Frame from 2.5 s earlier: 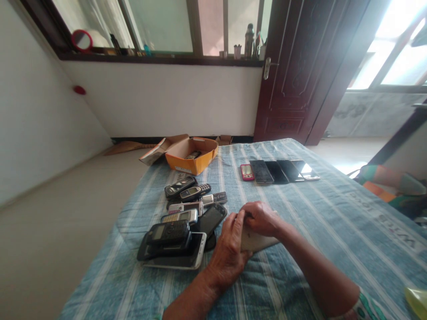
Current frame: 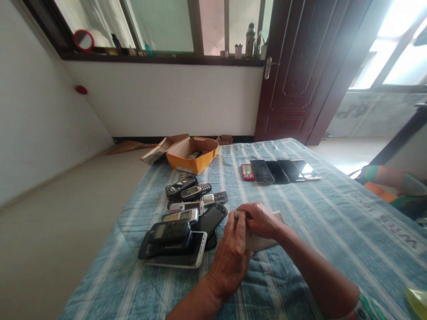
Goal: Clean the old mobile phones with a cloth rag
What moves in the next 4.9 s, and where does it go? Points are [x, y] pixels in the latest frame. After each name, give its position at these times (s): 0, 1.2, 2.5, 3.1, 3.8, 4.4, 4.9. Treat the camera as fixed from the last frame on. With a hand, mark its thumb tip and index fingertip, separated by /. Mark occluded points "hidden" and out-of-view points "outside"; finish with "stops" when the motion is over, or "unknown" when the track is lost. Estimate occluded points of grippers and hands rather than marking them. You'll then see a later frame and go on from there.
small white cloth rag: [237, 215] [238, 214] [251, 210] [260, 210] [269, 206] [272, 205] [274, 205]
left hand: [240, 250]/[242, 213] [242, 251]/[245, 213] [245, 251]/[249, 216] [245, 251]/[251, 224] [245, 251]/[250, 227] stops
right hand: [244, 219]/[241, 225] [245, 219]/[244, 224] [258, 215]/[251, 219] [267, 212]/[260, 215] [275, 209]/[268, 213] [278, 210]/[272, 212] [281, 209]/[279, 211]

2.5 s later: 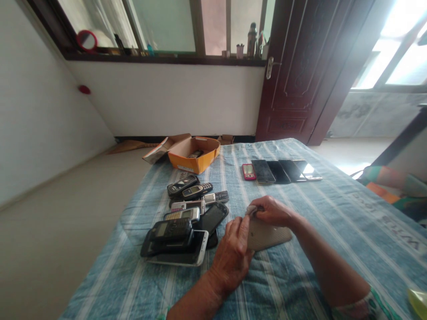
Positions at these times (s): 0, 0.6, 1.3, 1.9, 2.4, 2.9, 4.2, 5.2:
small white cloth rag: [252, 210] [261, 210] [270, 206] [273, 205] [275, 205] [281, 205] [287, 220] [292, 228]
left hand: [245, 250]/[250, 216] [246, 250]/[252, 224] [246, 250]/[251, 226] [247, 251]/[251, 228] [247, 250]/[251, 227] [247, 251]/[252, 227] [248, 251]/[252, 230] [250, 253]/[249, 231]
right hand: [259, 214]/[252, 219] [268, 211]/[261, 215] [276, 209]/[269, 212] [279, 209]/[273, 212] [282, 208]/[280, 211] [285, 208]/[282, 211] [292, 224]/[293, 228] [298, 231]/[299, 234]

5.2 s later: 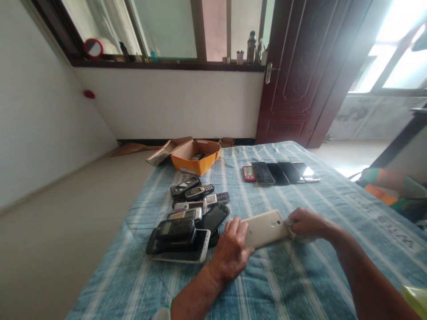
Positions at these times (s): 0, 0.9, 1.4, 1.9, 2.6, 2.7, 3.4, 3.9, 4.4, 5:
small white cloth rag: [291, 228] [279, 212] [279, 212] [287, 223] [276, 217] [277, 219] [283, 227] [283, 229] [276, 227] [255, 238]
right hand: [297, 231]/[298, 233] [285, 211]/[283, 215] [283, 212]/[280, 217] [292, 224]/[292, 231] [282, 214]/[278, 216] [283, 219]/[278, 222] [291, 226]/[284, 226] [293, 229]/[283, 230] [283, 233]/[278, 235] [259, 244]/[260, 245]

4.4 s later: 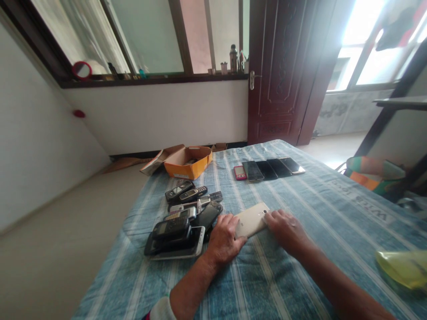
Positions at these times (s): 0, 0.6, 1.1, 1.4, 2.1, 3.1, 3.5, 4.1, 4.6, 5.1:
small white cloth rag: [266, 219] [247, 230] [251, 228] [241, 233] [237, 236] [234, 238] [234, 235] hidden hidden [233, 232]
left hand: [243, 239]/[241, 224] [242, 237]/[242, 228] [242, 239]/[242, 228] [240, 242]/[242, 229] [243, 248]/[242, 226] [236, 246]/[243, 222] [232, 246]/[243, 223] [230, 239]/[241, 227] stops
right hand: [273, 223]/[269, 225] [252, 235]/[252, 236] [254, 232]/[253, 232] [246, 237]/[245, 237] [242, 242]/[240, 240] [235, 238]/[231, 232] [238, 240]/[232, 230] [235, 236]/[232, 230] [233, 233]/[230, 225] [236, 235]/[234, 234]

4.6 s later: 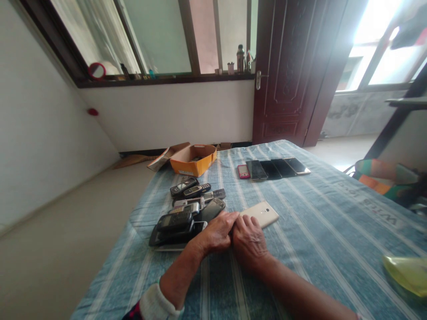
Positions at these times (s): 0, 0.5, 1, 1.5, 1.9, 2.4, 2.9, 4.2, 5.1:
small white cloth rag: hidden [234, 228] [233, 231] [234, 230] [246, 226] [252, 220] [240, 227] [251, 227] [244, 232]
left hand: [231, 237]/[243, 222] [231, 234]/[242, 222] [231, 239]/[242, 223] [233, 238]/[241, 219] [241, 240]/[242, 225] [244, 238]/[240, 226] [242, 238]/[239, 225] [241, 243]/[240, 226] [242, 243]/[240, 226]
right hand: [234, 229]/[232, 221] [237, 231]/[235, 231] [236, 238]/[235, 239] [240, 233]/[239, 237] [251, 221]/[249, 222] [258, 222]/[253, 223] [252, 245]/[240, 239] [255, 229]/[255, 231] [249, 235]/[248, 238]

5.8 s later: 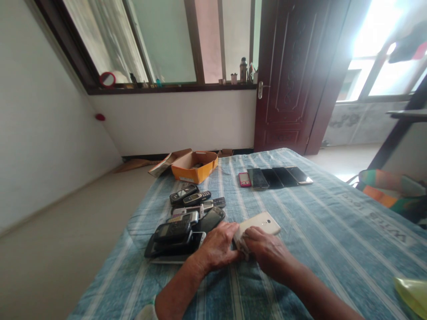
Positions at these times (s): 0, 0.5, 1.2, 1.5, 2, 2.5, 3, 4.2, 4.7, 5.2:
small white cloth rag: [244, 244] [242, 244] [239, 244] [240, 243] [262, 236] [249, 242] [245, 244] stops
right hand: [252, 248]/[248, 253] [251, 250]/[249, 256] [244, 250]/[241, 252] [246, 247]/[246, 252] [270, 234]/[265, 242] [253, 244]/[255, 251] [250, 247]/[251, 253] stops

